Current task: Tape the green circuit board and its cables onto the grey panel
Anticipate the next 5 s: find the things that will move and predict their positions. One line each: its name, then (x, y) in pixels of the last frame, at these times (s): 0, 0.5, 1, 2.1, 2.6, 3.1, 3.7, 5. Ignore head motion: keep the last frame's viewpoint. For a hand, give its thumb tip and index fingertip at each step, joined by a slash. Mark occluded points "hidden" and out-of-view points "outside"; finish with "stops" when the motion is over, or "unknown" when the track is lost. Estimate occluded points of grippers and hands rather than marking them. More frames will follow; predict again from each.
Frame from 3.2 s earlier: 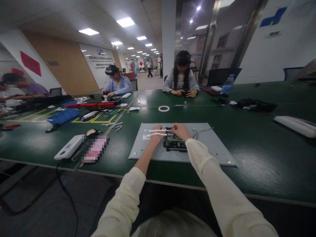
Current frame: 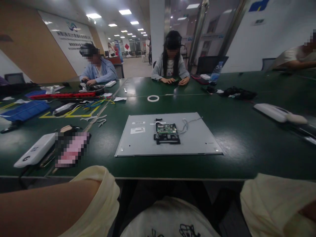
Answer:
white tape strip: hidden hidden (122, 118) (162, 126) (179, 124) (179, 135) (183, 137) (181, 138)
white tape strip: hidden hidden (129, 131) (159, 130) (155, 130) (164, 149) (170, 161) (159, 137)

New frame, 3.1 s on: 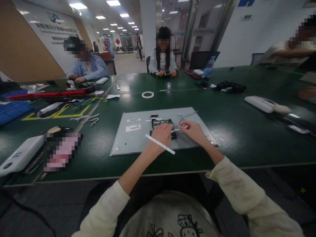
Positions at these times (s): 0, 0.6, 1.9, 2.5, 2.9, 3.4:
white tape strip: (160, 144) (167, 156) (154, 133) stops
left hand: (169, 132)/(174, 127) (178, 144)/(178, 133) (149, 120)/(154, 119) (149, 127)/(153, 123) (151, 127)/(157, 122) (151, 127)/(157, 121)
right hand: (179, 127)/(180, 127) (178, 130)/(181, 128) (166, 139)/(163, 140) (160, 138)/(157, 135) (159, 137)/(158, 136) (159, 138)/(159, 138)

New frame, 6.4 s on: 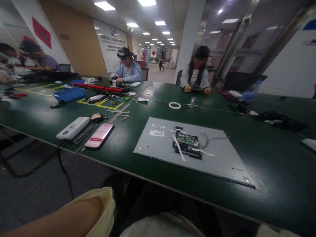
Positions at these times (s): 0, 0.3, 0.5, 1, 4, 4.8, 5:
thin-framed eyeglasses: (83, 134) (83, 134) (87, 128) (74, 115) hidden hidden hidden

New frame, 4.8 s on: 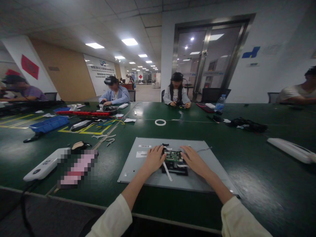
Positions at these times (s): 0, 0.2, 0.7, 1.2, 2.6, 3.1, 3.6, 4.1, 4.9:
grey panel: (174, 163) (174, 163) (174, 163) (174, 163) (174, 163) (174, 163) (174, 163) (173, 163) (240, 169)
green circuit board with black mount and cables: (174, 158) (174, 158) (174, 158) (174, 158) (174, 158) (174, 158) (174, 158) (172, 158) (223, 150)
left hand: (165, 154)/(164, 147) (165, 154)/(164, 147) (159, 150)/(157, 143) (157, 151)/(158, 148) (160, 154)/(162, 156) (160, 154)/(163, 152) (160, 155)/(164, 152) (157, 150)/(160, 145) (160, 153)/(163, 150)
right hand: (182, 153)/(179, 147) (194, 152)/(190, 146) (196, 156)/(194, 152) (195, 157)/(192, 156) (194, 158)/(190, 158) (194, 156)/(192, 157) (189, 164)/(190, 163) (177, 192)/(171, 172) (210, 158)/(214, 154)

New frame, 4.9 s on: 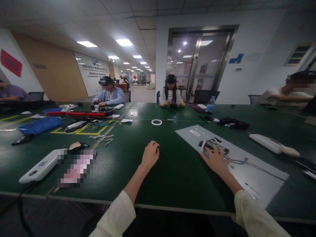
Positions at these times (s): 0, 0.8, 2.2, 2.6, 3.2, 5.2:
grey panel: (227, 161) (248, 158) (254, 159) stops
green circuit board with black mount and cables: (213, 145) (235, 146) (240, 148) (237, 147) (232, 145) hidden
left hand: (158, 149)/(161, 147) (159, 151)/(162, 149) (161, 152)/(163, 151) (162, 153)/(164, 152) (163, 153)/(165, 154) (163, 154)/(166, 154)
right hand: (202, 153)/(205, 149) (218, 146)/(224, 147) (266, 153)/(262, 153) unknown

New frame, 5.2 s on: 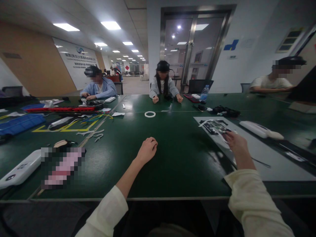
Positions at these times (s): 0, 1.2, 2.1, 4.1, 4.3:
green circuit board with black mount and cables: hidden (171, 141) (159, 143) stops
white tape strip: hidden (185, 148) (168, 151) stops
white tape strip: hidden (164, 154) (150, 155) stops
small dark screwdriver: hidden hidden hidden (239, 126) (214, 124)
left hand: (156, 146)/(159, 147) (153, 140)/(153, 138) (149, 140)/(150, 142) (148, 141)/(148, 140) (148, 140)/(148, 138)

